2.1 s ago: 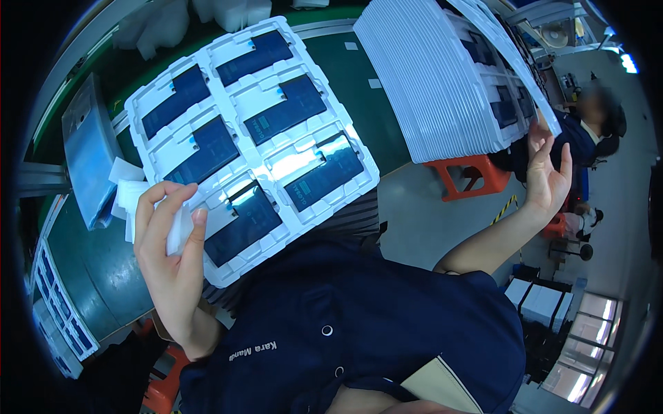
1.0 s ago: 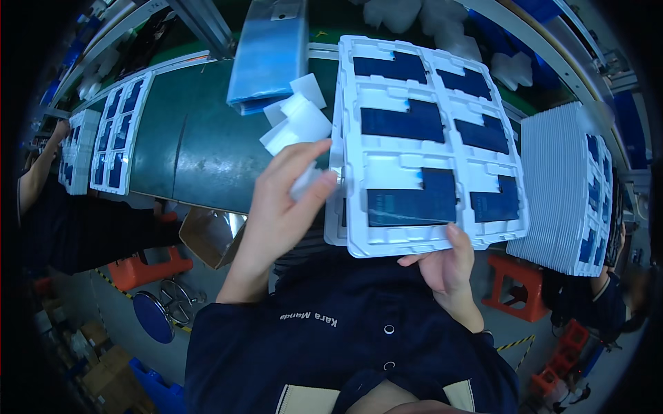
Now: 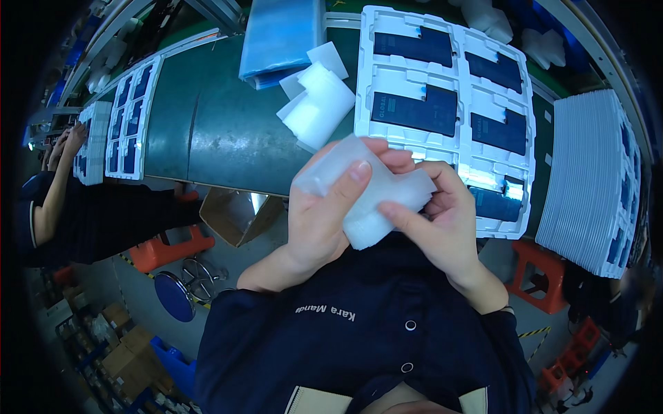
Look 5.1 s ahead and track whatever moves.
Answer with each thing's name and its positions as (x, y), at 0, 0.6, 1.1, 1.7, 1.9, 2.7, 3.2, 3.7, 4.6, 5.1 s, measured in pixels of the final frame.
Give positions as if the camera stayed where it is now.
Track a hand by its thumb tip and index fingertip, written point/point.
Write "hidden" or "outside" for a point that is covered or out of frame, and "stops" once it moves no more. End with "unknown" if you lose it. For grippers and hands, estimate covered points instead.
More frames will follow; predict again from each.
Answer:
bunch of white foam sheets: (365, 195) (376, 204) (363, 206) (346, 254) (353, 243) (364, 199) (356, 167) (368, 123) (353, 166) (363, 148)
black L-shaped battery: hidden hidden (414, 195) (408, 258) (402, 240) (421, 193) (416, 191) stops
black L-shaped battery: (417, 112) (417, 112) (417, 112) (417, 112) (417, 112) (417, 112) (417, 112) (418, 134) (416, 183) (426, 163)
thin white foam sheet: hidden (414, 193) (449, 153) (404, 185) (402, 184) (396, 170) hidden hidden hidden hidden
left hand: (360, 164)/(375, 137) (346, 162)/(372, 149) (377, 210)/(372, 178) (361, 257)/(352, 246) (367, 249)/(355, 238) (379, 205)/(380, 181) (372, 143)/(376, 93) (341, 66)/(364, 65) (370, 166)/(365, 153) (381, 159)/(376, 147)
right hand: (391, 216)/(403, 175) (439, 186)/(432, 173) (479, 170)/(486, 156) (436, 188)/(438, 179) (437, 192)/(438, 177) (444, 193)/(447, 166) (442, 165)/(436, 144) (430, 100)/(417, 100) (442, 108)/(443, 96) (442, 115)/(440, 96)

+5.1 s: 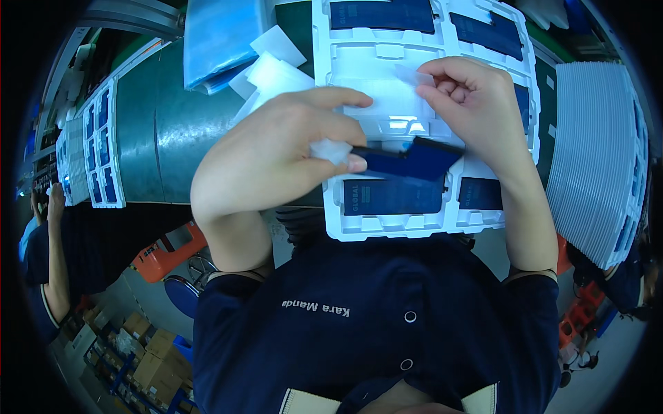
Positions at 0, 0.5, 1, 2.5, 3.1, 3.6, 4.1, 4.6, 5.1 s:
bunch of white foam sheets: (331, 151) (352, 98) (341, 58) (320, 64) (304, 15) outside outside outside outside
black L-shaped battery: (409, 162) (411, 96) (399, 101) stops
black L-shaped battery: (385, 16) (385, 16) (385, 16) (393, 95) (383, 37) (395, 10) (392, 5) outside outside
thin white foam sheet: hidden hidden (399, 35) (374, 5) (375, 4) hidden hidden hidden hidden
left hand: (354, 162)/(348, 147) (361, 105)/(365, 82) outside (330, 84)/(333, 68) (334, 39)/(336, 30) (356, 17)/(348, 2) outside outside outside
right hand: (428, 92)/(423, 70) (451, 52)/(444, 39) (378, 47)/(372, 47) (407, 9)/outside (415, 10)/outside outside outside outside outside

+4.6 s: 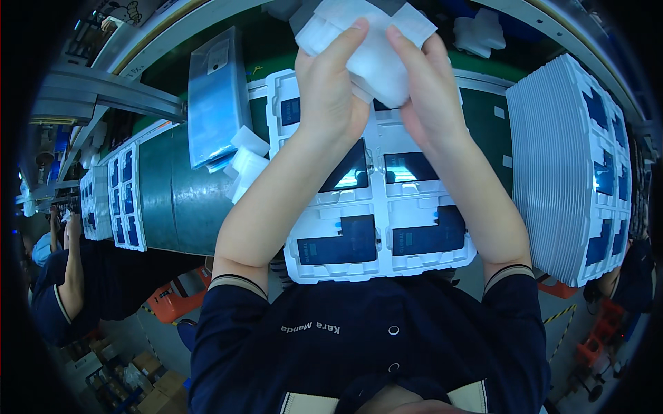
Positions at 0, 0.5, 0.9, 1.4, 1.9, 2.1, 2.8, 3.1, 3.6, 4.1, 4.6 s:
bunch of white foam sheets: (365, 54) (369, 56) (380, 82) (366, 92) (373, 125) (369, 111) (378, 82) (373, 104) (382, 127) (397, 157) (402, 159)
black L-shaped battery: (416, 89) (416, 89) (416, 89) (417, 101) (422, 158) (422, 139) (417, 92) (411, 94) stops
black L-shaped battery: (410, 168) (410, 168) (410, 168) (410, 168) (410, 168) (410, 168) (410, 168) (410, 168) (410, 168) (410, 168) (432, 155)
thin white foam sheet: (410, 27) (413, 29) (416, 61) (431, 58) (407, 89) (406, 91) hidden hidden hidden hidden hidden
thin white foam sheet: hidden hidden hidden hidden hidden hidden hidden hidden (428, 126) (455, 106) (451, 104)
left hand: (364, 27)/(353, 12) (366, 31)/(356, 17) (381, 90)/(371, 72) (375, 113)/(370, 99) (384, 149)/(381, 138) (385, 133)/(382, 121) (390, 86)/(389, 64) (371, 66)/(373, 46) (366, 84)/(386, 85) (401, 175)/(388, 149) (401, 171)/(393, 154)
right hand: (398, 30)/(387, 21) (398, 31)/(397, 16) (446, 48)/(440, 39) (442, 58)/(442, 51) (425, 87)/(425, 74) (427, 81)/(427, 56) (428, 67)/(433, 63) (429, 89)/(421, 70) (442, 119)/(436, 108) (484, 111)/(479, 99) (477, 110)/(476, 95)

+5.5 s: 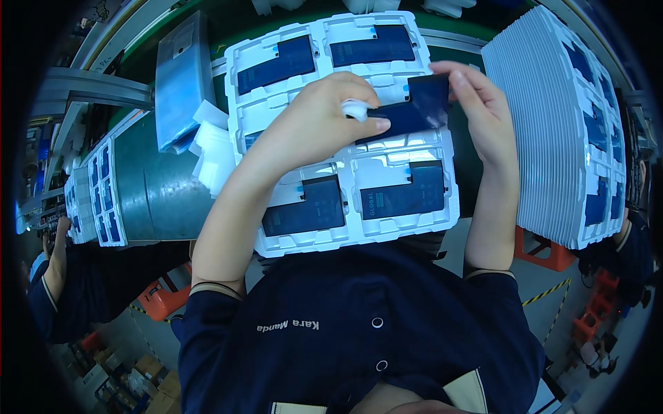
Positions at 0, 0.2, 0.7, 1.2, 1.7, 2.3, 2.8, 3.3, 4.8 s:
bunch of white foam sheets: (354, 110) (372, 115) (356, 101) (360, 191) (359, 205) (357, 207) (361, 207) (380, 222) (360, 248)
black L-shaped battery: (411, 112) (414, 117) (402, 114) (392, 116) stops
black L-shaped battery: (405, 195) (405, 195) (405, 195) (405, 195) (405, 195) (405, 195) (405, 195) (405, 195) (413, 247)
thin white foam sheet: hidden hidden hidden hidden hidden (388, 204) (388, 207) (453, 146) (408, 201)
left hand: (380, 128)/(375, 112) (378, 128)/(374, 110) (374, 113)/(371, 83) (370, 173)/(376, 155) (359, 188)/(370, 149) (345, 180)/(361, 148) (359, 187)/(369, 157) (376, 224)/(367, 195) (372, 252)/(366, 241)
right hand: (441, 84)/(434, 69) (426, 100)/(423, 83) (415, 94)/(421, 70) (403, 208)/(411, 186) (390, 202)/(400, 190) (409, 190)/(404, 183) (397, 208)/(401, 185) (480, 174)/(488, 158) (445, 174)/(439, 143)

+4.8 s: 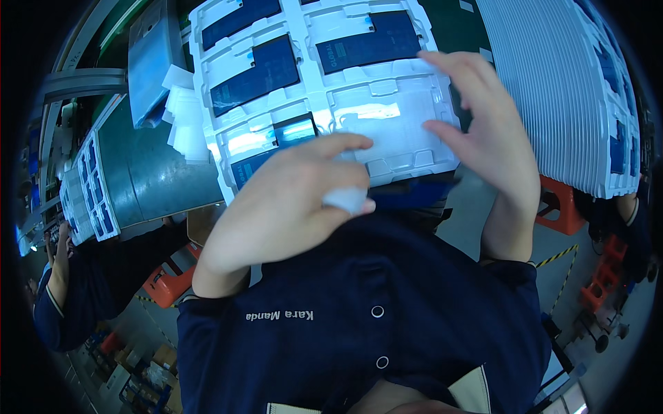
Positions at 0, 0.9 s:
bunch of white foam sheets: (345, 199) (371, 154)
black L-shaped battery: (409, 194) (423, 137)
left hand: (360, 203)/(352, 190) (371, 165)/(384, 118)
right hand: (442, 108)/(431, 70) (637, 216)/(633, 187)

